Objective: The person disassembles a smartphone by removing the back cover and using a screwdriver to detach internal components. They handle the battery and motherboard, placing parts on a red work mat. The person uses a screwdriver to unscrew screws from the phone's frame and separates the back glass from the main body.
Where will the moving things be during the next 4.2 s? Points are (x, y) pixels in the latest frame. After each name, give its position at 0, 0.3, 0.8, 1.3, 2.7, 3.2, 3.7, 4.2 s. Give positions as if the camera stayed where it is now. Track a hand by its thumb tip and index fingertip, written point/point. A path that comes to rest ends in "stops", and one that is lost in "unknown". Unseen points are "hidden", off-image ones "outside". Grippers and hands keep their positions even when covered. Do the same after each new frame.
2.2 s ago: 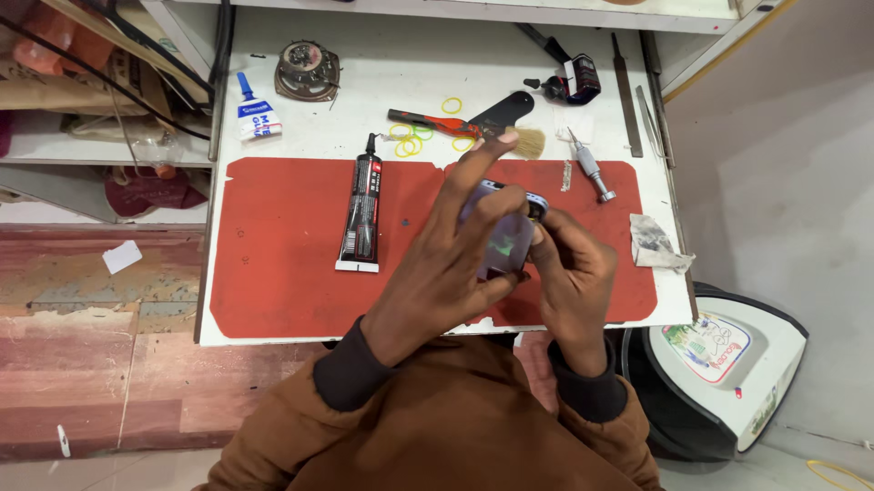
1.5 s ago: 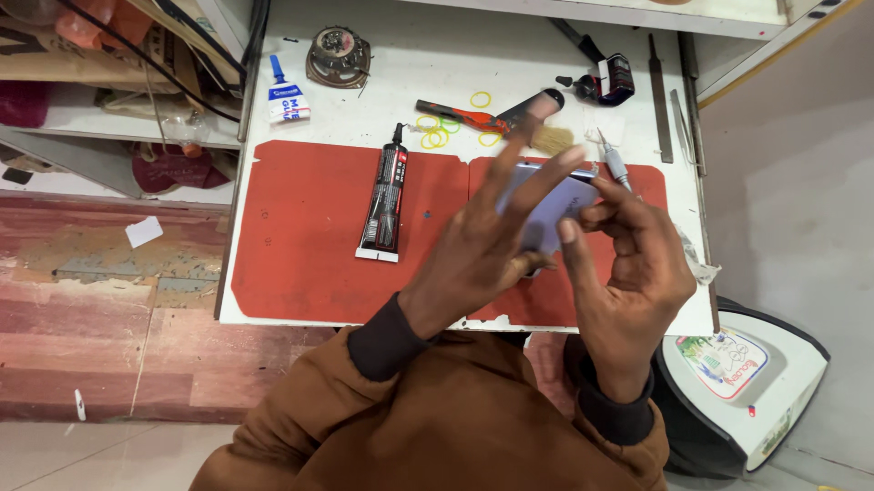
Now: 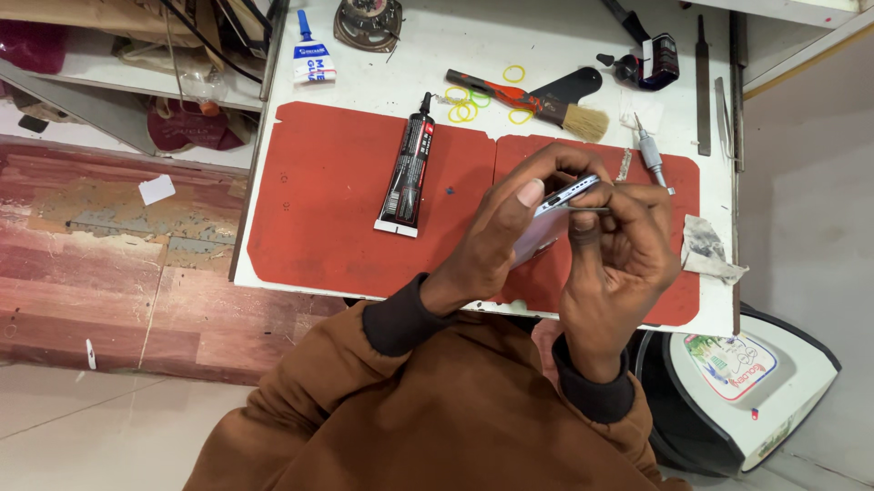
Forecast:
light blue smartphone body: (557, 211) (553, 209) (560, 211) (562, 204) (536, 201) (541, 195) (528, 196) (523, 215)
iridescent phone back cover: (544, 229) (540, 234) (543, 233) (543, 232) (529, 248) (556, 261) (559, 250) (568, 248)
small metal pry blade: (587, 210) (583, 211) (570, 215) (574, 213) hidden hidden hidden hidden
left hand: (527, 190)/(592, 190) (514, 181)/(587, 186) (528, 189)/(585, 184) (530, 182)/(592, 185) (507, 165)/(578, 170) (556, 205)/(582, 171) (555, 220)/(570, 162) (535, 284)/(551, 181)
right hand: (576, 204)/(581, 201) (576, 204)/(574, 210) (581, 205)/(581, 214) (565, 217)/(585, 204) (575, 211)/(575, 214) (589, 230)/(605, 245) (592, 223)/(611, 227) (621, 228)/(633, 199)

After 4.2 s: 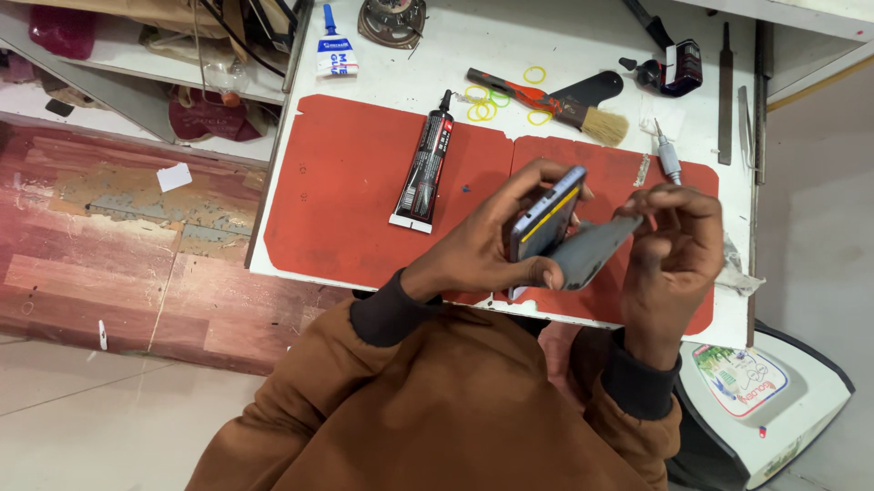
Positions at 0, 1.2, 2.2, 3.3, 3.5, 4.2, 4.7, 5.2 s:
light blue smartphone body: (544, 218) (546, 150) (512, 153) (517, 156) (494, 149) (517, 153) (519, 154) (507, 154)
iridescent phone back cover: (587, 254) (583, 159) (566, 149) (580, 160) (571, 159) (574, 157) (570, 158) (580, 161)
left hand: (554, 287)/(573, 186) (589, 215)/(551, 102) (572, 192)/(539, 107) (564, 205)/(541, 109) (556, 192)/(524, 97) (568, 197)/(538, 96) (562, 203)/(544, 97) (557, 210)/(539, 94)
right hand: (642, 236)/(655, 207) (528, 227)/(544, 239) (525, 229)/(524, 221) (531, 228)/(543, 231) (517, 221)/(521, 213) (528, 220)/(538, 226) (531, 225)/(541, 227) (532, 223)/(550, 240)

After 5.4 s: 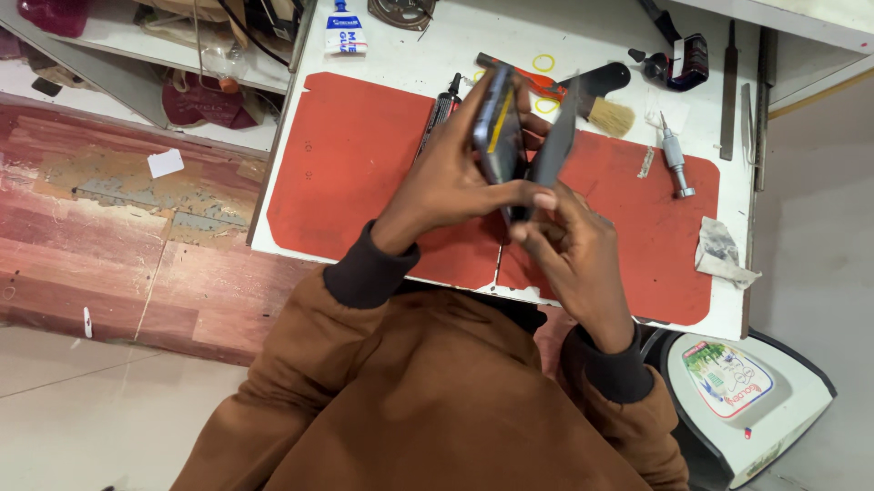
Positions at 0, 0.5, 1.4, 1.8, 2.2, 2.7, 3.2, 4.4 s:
light blue smartphone body: (500, 136) (454, 142) (439, 154) (451, 174) (457, 180) (451, 183) (448, 174) (479, 188)
iridescent phone back cover: (554, 143) (474, 163) (443, 151) (455, 173) (460, 178) (457, 183) (457, 187) (494, 236)
black and yellow printed plastic card: hidden hidden hidden hidden hidden (684, 321) (791, 336) (600, 230)
crumpled stained tissue: (724, 254) (724, 254) (724, 254) (724, 254) (724, 254) (727, 253) (761, 259) hidden
left hand: (550, 201)/(530, 84) (457, 109)/(515, 105) (363, 82)/(456, 84) (377, 120)/(460, 118) (385, 126)/(470, 126) (383, 133)/(461, 118) (382, 135)/(465, 134) (466, 226)/(540, 173)
right hand: (522, 225)/(533, 196) (507, 231)/(532, 175) (625, 236)/(650, 201) (678, 333)/(723, 330) (692, 314)/(715, 291) (674, 307)/(743, 291) (821, 361)/(838, 351) (629, 244)/(643, 220)

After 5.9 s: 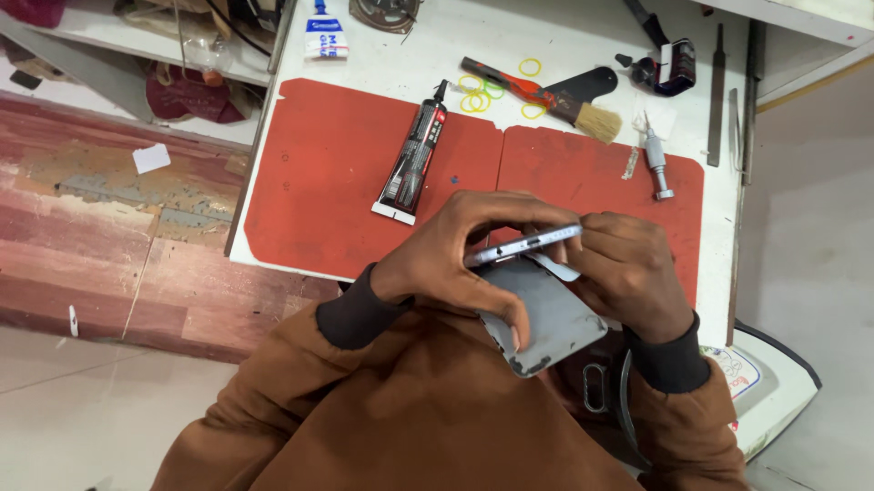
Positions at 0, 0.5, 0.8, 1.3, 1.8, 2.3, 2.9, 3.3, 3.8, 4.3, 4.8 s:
light blue smartphone body: (522, 248) (501, 221) (435, 187) (432, 167) (426, 175) (395, 151) (418, 166) (406, 195) (418, 180) (433, 163) (435, 164)
iridescent phone back cover: (542, 314) (529, 289) (473, 245) (454, 219) (480, 252) (450, 168) (439, 164) (456, 193) (440, 184) (439, 153) (438, 161)
black and yellow printed plastic card: (557, 267) (549, 242) (555, 252) (528, 226) (510, 222) (569, 259) (516, 341) (509, 331) (496, 324) (499, 321) (487, 309)
left hand: (528, 340)/(575, 228) (526, 289)/(544, 208) (476, 235)/(485, 167) (462, 184)/(497, 141) (476, 198)/(481, 157) (424, 160)/(424, 111) (387, 174)/(423, 110) (393, 212)/(420, 133) (360, 154)/(407, 120) (333, 140)/(435, 91) (343, 160)/(456, 115)
right hand: (559, 254)/(564, 249) (538, 271)/(540, 237) (561, 249)/(538, 229) (537, 218)/(517, 202) (508, 235)/(498, 214) (551, 214)/(562, 219) (521, 250)/(503, 271) (526, 236)/(502, 259) (522, 245)/(494, 258) (522, 242)/(491, 267) (518, 243)/(487, 264)

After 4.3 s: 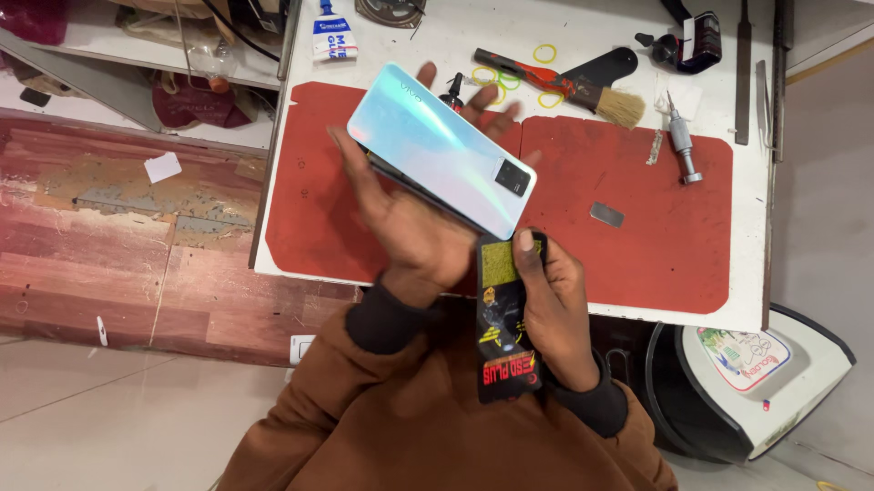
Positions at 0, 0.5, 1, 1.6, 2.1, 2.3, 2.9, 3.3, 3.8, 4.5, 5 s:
light blue smartphone body: (434, 161) (436, 162) (429, 187) (389, 160) (386, 161) (384, 162) (401, 176) (407, 178) (398, 181) (375, 178) (388, 182)
iridescent phone back cover: (440, 150) (439, 158) (432, 184) (392, 153) (396, 152) (401, 154) (404, 172) (408, 175) (399, 178) (377, 174) (391, 175)
black and yellow printed plastic card: (508, 316) (498, 306) (529, 290) (493, 324) (490, 331) (489, 329) (487, 311) (470, 312) (478, 316) (484, 346) (542, 321)
left hand: (333, 142)/(433, 87) (344, 162)/(455, 111) (343, 174)/(449, 131) (304, 168)/(395, 110) (325, 174)/(390, 102) (320, 175)/(399, 109) (320, 201)/(407, 125) (315, 201)/(415, 122) (303, 194)/(401, 130) (289, 196)/(348, 122) (298, 214)/(385, 125)
right hand: (527, 235)/(498, 262) (524, 237)/(493, 260) (567, 213)/(534, 235) (499, 233)/(481, 260) (493, 243)/(475, 270) (497, 238)/(477, 265) (498, 230)/(484, 262) (497, 240)/(481, 261) (501, 239)/(483, 260) (482, 256)/(472, 274) (546, 222)/(540, 234)

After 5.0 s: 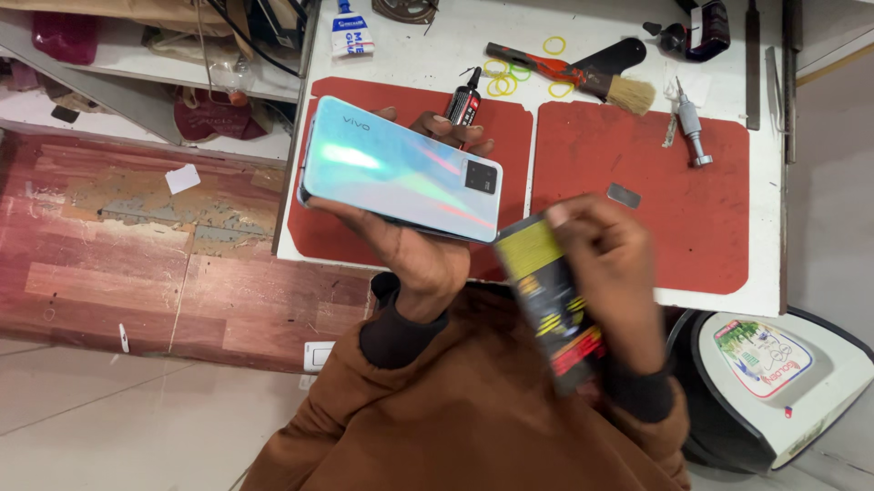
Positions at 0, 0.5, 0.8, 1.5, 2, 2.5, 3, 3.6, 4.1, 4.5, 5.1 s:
light blue smartphone body: (399, 175) (409, 188) (454, 182) (588, 172) (575, 188) (578, 182) (590, 194) (591, 193) (587, 182) (576, 189) (598, 208)
iridescent phone back cover: (402, 168) (442, 157) (515, 158) (591, 149) (581, 158) (585, 147) (590, 152) (563, 186) (556, 166) (537, 186) (509, 213)
black and yellow printed plastic card: (552, 297) (648, 213) (648, 213) (648, 213) (648, 213) (648, 213) (648, 213) (648, 213) (648, 213) (648, 213) hidden
left hand: (313, 207)/(395, 121) (453, 187)/(451, 89) (497, 201)/(518, 172) (553, 230)/(501, 112) (614, 188)/(628, 111) (604, 164)/(617, 70) (593, 191)/(622, 120) (600, 180)/(609, 129) (581, 150)/(595, 110) (577, 155)/(590, 112) (581, 116)/(599, 102)
right hand: (553, 213)/(547, 226) (721, 130)/(745, 111) (540, 223)/(557, 167) (659, 175)/(704, 106) (544, 191)/(577, 171) (541, 189)/(591, 127) (532, 203)/(617, 123) (534, 209)/(622, 129) (549, 204)/(568, 166) (540, 200)/(562, 160) (586, 220)/(594, 172)

